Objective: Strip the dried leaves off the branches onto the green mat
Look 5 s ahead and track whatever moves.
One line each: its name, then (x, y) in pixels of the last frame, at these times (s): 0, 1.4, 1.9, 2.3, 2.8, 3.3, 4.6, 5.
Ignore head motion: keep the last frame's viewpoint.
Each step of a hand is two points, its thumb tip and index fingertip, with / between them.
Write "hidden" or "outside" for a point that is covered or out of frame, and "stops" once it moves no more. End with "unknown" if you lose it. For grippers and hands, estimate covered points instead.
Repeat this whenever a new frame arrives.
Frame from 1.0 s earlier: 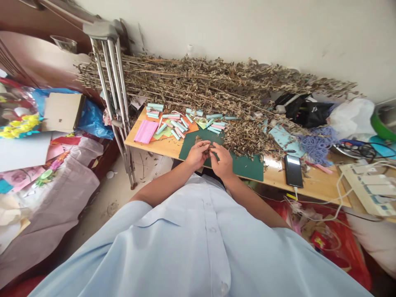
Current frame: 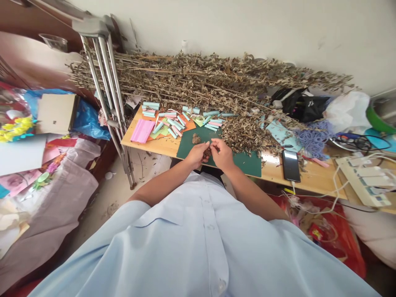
left hand: (212, 144)/(209, 150) (210, 148)/(207, 149) (215, 152)/(211, 154) (213, 152)/(210, 153) (206, 144)/(204, 145) (208, 144)/(207, 144) stops
right hand: (212, 147)/(211, 140) (210, 162)/(209, 161) (214, 149)/(215, 144) (218, 145)/(221, 143) (211, 165)/(210, 164) (206, 156)/(201, 155) (206, 152)/(204, 151) (209, 149)/(207, 150)

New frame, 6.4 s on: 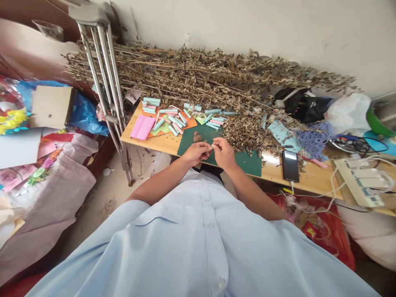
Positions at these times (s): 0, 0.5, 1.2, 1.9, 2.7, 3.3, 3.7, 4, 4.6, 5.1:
small bunch of dried leaves: (206, 153) (207, 154) (207, 154) (202, 152) (206, 151) (207, 153) (214, 158) (215, 158) (208, 153) (207, 154)
left hand: (214, 148)/(210, 149) (215, 149)/(210, 150) (216, 149)/(210, 151) (211, 147)/(207, 148) (213, 145)/(210, 147) (215, 148)/(212, 150) (223, 155)/(218, 156) (224, 153)/(219, 154) (215, 148)/(211, 149) (213, 148)/(211, 148)
right hand: (214, 145)/(214, 140) (215, 145)/(215, 142) (215, 145)/(216, 142) (229, 142)/(231, 141) (215, 142)/(218, 141) (216, 146)/(218, 145) (225, 150)/(227, 149) (240, 159)/(240, 158) (240, 164)/(239, 164) (219, 153)/(215, 152)

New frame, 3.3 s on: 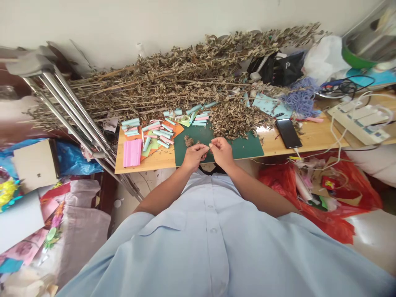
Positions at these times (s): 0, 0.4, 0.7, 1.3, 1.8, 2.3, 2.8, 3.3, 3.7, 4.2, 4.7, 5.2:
small bunch of dried leaves: (204, 154) (213, 157) (214, 156) (205, 154) (205, 155) (206, 154) (213, 152) stops
left hand: (210, 147)/(208, 149) (220, 151)/(216, 153) (221, 148)/(216, 150) (210, 147)/(207, 149) (208, 147)/(206, 148) (209, 147)/(206, 148) (214, 145)/(212, 143) (214, 139)/(216, 142) (213, 140)/(216, 142) (212, 139)/(217, 141) (217, 145)/(216, 142) (214, 144)/(214, 142)
right hand: (210, 144)/(212, 142) (221, 144)/(222, 143) (238, 148)/(238, 146) (241, 153)/(239, 152) (216, 149)/(212, 150) (222, 140)/(217, 138) (217, 153)/(214, 151) (217, 147)/(216, 149) stops

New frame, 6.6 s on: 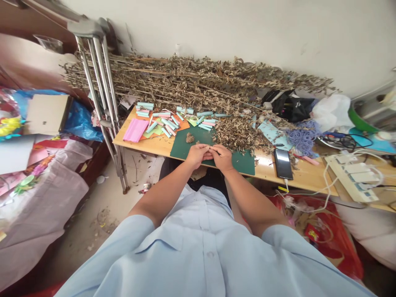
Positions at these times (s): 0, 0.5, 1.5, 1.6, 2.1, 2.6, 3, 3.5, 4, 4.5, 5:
small bunch of dried leaves: (208, 152) (207, 152) (209, 153) (209, 153) (208, 152) (209, 153) (209, 152) (204, 154) (198, 147) stops
left hand: (211, 146)/(211, 148) (210, 142)/(210, 148) (211, 147)/(212, 148) (212, 148)/(213, 149) (211, 145)/(211, 149) (213, 146)/(213, 150) (212, 146)/(211, 149) (206, 147)/(206, 151) (200, 144)/(199, 145) stops
right hand: (211, 149)/(209, 148) (211, 150)/(208, 150) (211, 150)/(209, 150) (212, 150)/(209, 150) (211, 151)/(209, 149) (213, 149)/(211, 150) (212, 150)/(210, 149) (207, 151)/(204, 151) (200, 147)/(198, 147) stops

